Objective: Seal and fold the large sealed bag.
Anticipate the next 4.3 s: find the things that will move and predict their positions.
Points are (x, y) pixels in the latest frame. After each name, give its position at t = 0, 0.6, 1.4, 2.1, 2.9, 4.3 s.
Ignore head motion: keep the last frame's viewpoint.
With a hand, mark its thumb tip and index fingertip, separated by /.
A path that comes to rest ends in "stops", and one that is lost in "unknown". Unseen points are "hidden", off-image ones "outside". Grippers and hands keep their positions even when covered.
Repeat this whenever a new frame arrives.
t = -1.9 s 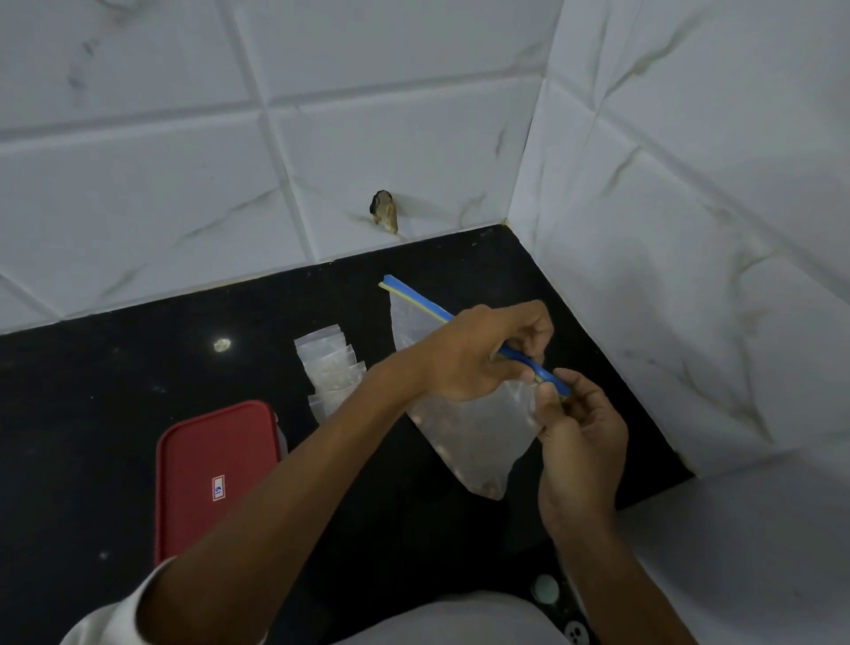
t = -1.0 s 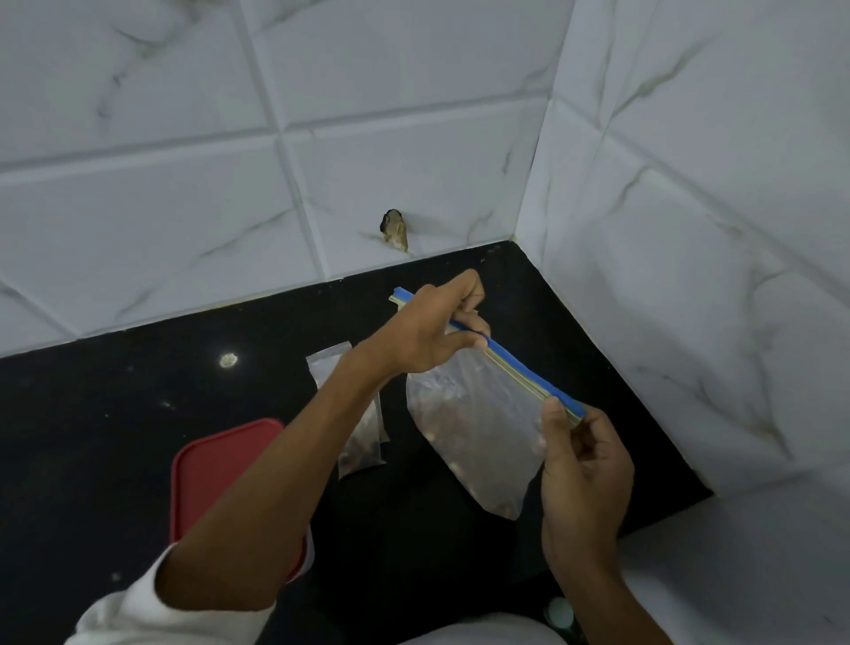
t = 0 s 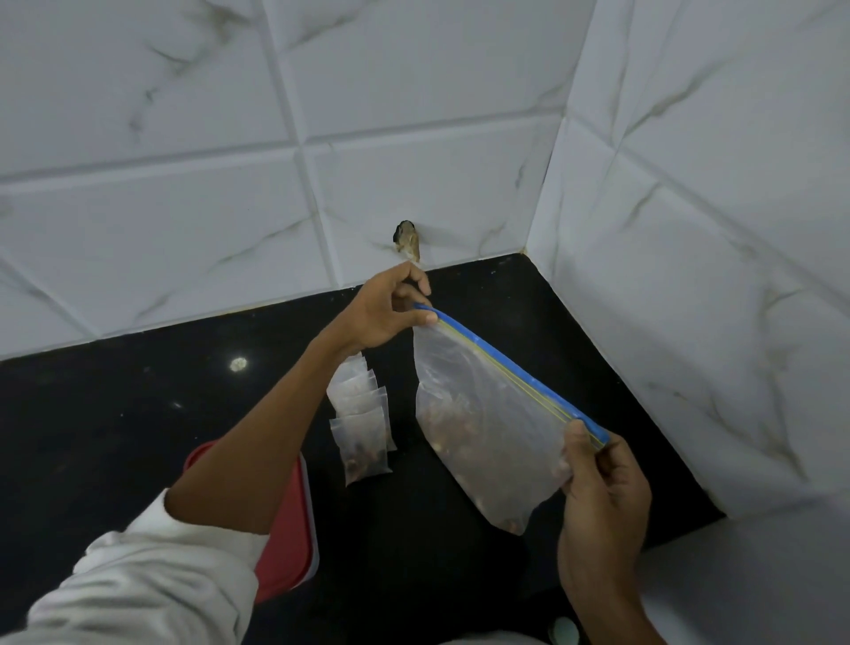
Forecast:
large zip bag of nuts with blue seal: (494, 420) (489, 419) (483, 443) (492, 472) (479, 484) (476, 488)
left hand: (434, 316)/(424, 292) (438, 302)/(434, 291) (481, 381)/(467, 379) (485, 455)/(468, 478) (469, 493)/(469, 496) (473, 554)/(465, 520)
right hand: (575, 424)/(565, 419) (550, 426)/(562, 393) (512, 414)/(512, 435) (520, 451)/(529, 484) (507, 538)/(505, 507) (516, 528)/(502, 510)

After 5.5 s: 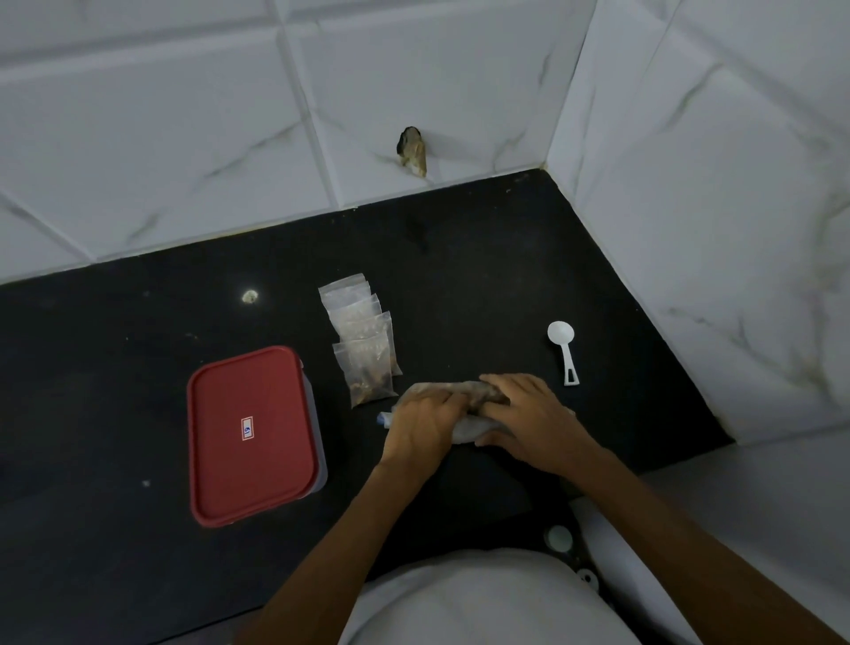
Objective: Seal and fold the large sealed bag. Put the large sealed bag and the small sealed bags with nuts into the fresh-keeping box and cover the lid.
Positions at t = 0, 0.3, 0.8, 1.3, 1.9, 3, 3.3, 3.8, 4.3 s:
large zip bag of nuts with blue seal: (473, 410) (468, 407) (490, 413) (479, 351) (471, 352) (458, 354) stops
red box lid: (251, 434) (251, 434) (251, 434) (251, 434) (251, 434) (251, 434) (236, 428) (225, 434) (174, 366)
left hand: (447, 409)/(461, 399) (468, 457)/(457, 463) (480, 425)/(470, 419) (462, 354)/(455, 342) (440, 368)/(439, 351) (210, 522)/(191, 459) (164, 508)/(187, 458) (202, 492)/(195, 449) (200, 488)/(192, 445)
right hand: (479, 438)/(479, 413) (479, 419)/(475, 386) (489, 413)/(485, 404) (486, 344)/(483, 339) (468, 341)/(472, 321) (210, 515)/(234, 462) (192, 516)/(221, 470) (197, 502)/(211, 471) (174, 377)/(202, 361)

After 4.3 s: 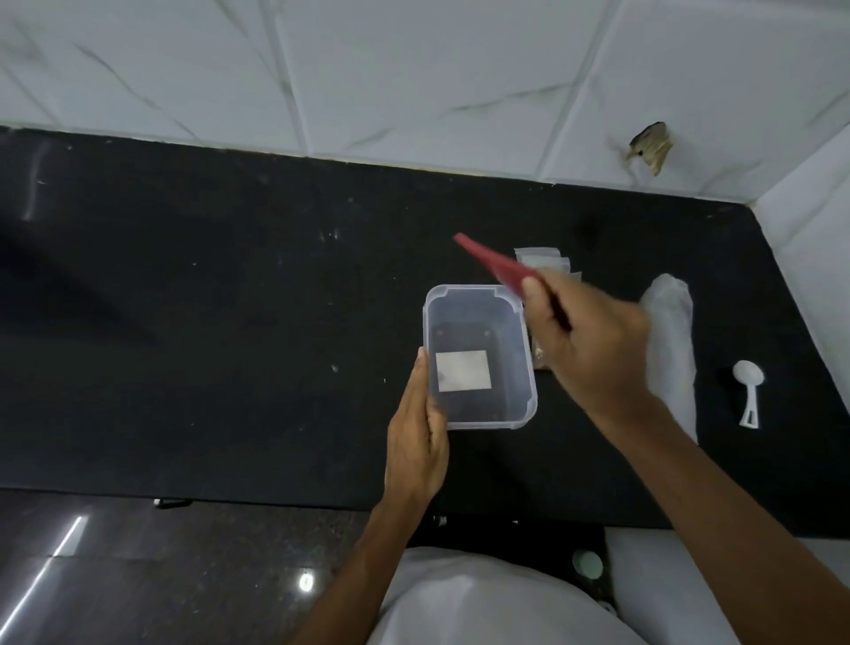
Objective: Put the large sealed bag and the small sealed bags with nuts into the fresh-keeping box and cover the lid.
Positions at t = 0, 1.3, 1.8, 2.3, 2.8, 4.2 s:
red box lid: (511, 274) (348, 354) (359, 368) stops
left hand: (433, 390)/(420, 350) (295, 358)/(290, 338) (268, 354)/(289, 350) (254, 351)/(285, 339) (461, 305)/(495, 296) (661, 368)/(646, 350)
right hand: (530, 284)/(533, 278) (358, 386)/(366, 347) (358, 393)/(392, 362) (368, 386)/(404, 338) (546, 355)/(558, 321) (681, 366)/(675, 361)

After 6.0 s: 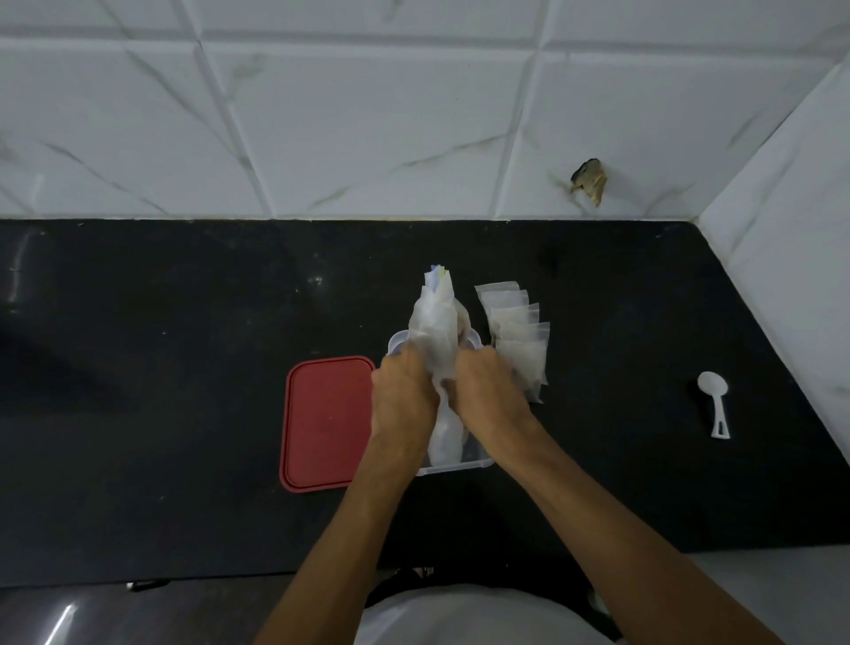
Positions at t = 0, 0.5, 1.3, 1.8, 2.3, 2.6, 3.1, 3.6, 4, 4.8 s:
large zip bag of nuts with blue seal: (441, 366) (444, 377) (447, 396) (443, 400) (443, 400) (439, 374) (445, 365) stops
pair of small nut bags: (525, 359) (525, 359) (525, 359) (525, 359) (525, 359) (525, 359) (531, 345) (548, 360) (569, 354) (444, 383)
left hand: (423, 368)/(411, 353) (435, 352)/(433, 322) (440, 412)/(431, 352) (439, 406)/(432, 343) (436, 403)/(431, 352) (485, 373)/(479, 354) (534, 369)/(506, 333) (533, 371)/(512, 326) (550, 335)/(556, 337) (416, 378)/(416, 368)
right hand: (451, 381)/(464, 367) (441, 349)/(455, 315) (452, 398)/(467, 369) (447, 411)/(426, 347) (446, 394)/(428, 362) (500, 369)/(491, 349) (537, 353)/(542, 331) (555, 355)/(550, 361) (581, 329)/(565, 341) (454, 368)/(458, 366)

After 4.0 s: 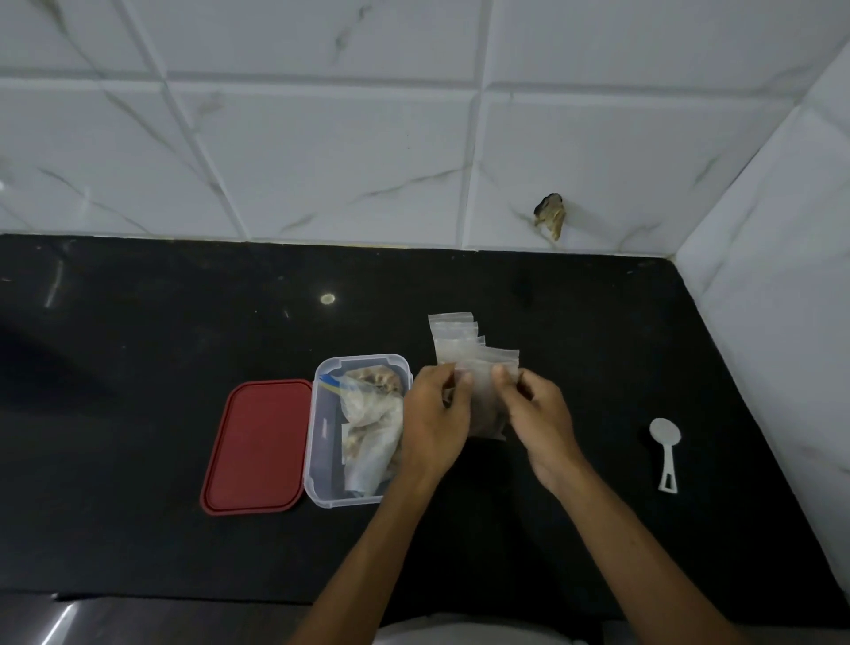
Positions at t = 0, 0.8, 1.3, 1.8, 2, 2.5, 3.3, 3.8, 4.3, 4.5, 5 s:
pair of small nut bags: (485, 392) (360, 414) (361, 413) (360, 419) (359, 415) (353, 410) stops
pair of small nut bags: (460, 340) (460, 340) (460, 340) (460, 340) (460, 340) (460, 340) (465, 353) (464, 359) (486, 370) (483, 377) (380, 423)
left hand: (466, 371)/(474, 374) (334, 407)/(337, 396) (354, 448)/(354, 391) (374, 470)/(369, 406) (371, 462)/(368, 403) (430, 396)/(431, 365) (469, 370)/(441, 318) (467, 368)/(432, 316) (468, 358)/(463, 332) (470, 359)/(472, 360) (360, 404)/(365, 408)
right hand: (497, 368)/(484, 379) (373, 399)/(381, 397) (375, 422)/(375, 395) (384, 451)/(387, 432) (370, 437)/(383, 417) (452, 393)/(449, 371) (474, 342)/(472, 333) (474, 349)/(473, 349) (499, 348)/(495, 352) (497, 352)/(491, 356) (390, 408)/(391, 404)

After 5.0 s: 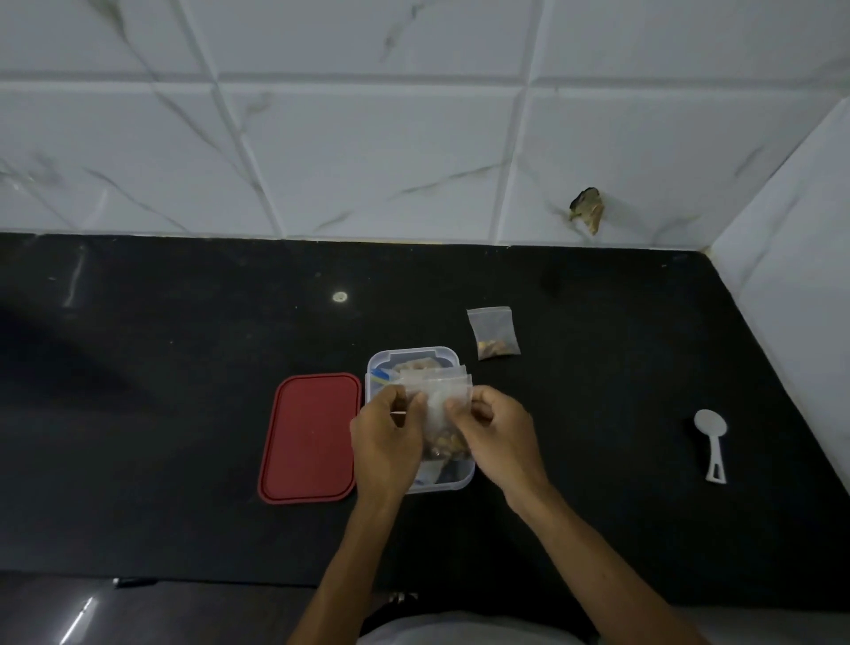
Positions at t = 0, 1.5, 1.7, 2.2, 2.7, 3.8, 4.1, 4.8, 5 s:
pair of small nut bags: (437, 414) (430, 426) (411, 410) stops
single small nut bag: (494, 332) (494, 332) (494, 332) (494, 326) (500, 324) (422, 429) (420, 428) (412, 442) (410, 447)
left hand: (418, 395)/(423, 400) (429, 443)/(427, 413) (475, 369)/(478, 350) (494, 335)/(460, 308) (500, 336)/(484, 322) (429, 471)/(432, 436) (434, 462)/(430, 419) (315, 418)/(316, 398) (288, 436)/(278, 416)
right hand: (451, 399)/(451, 396) (440, 433)/(436, 433) (485, 375)/(478, 374) (507, 343)/(523, 322) (516, 331)/(512, 326) (432, 460)/(424, 435) (432, 466)/(434, 459) (330, 425)/(345, 400) (294, 454)/(309, 417)

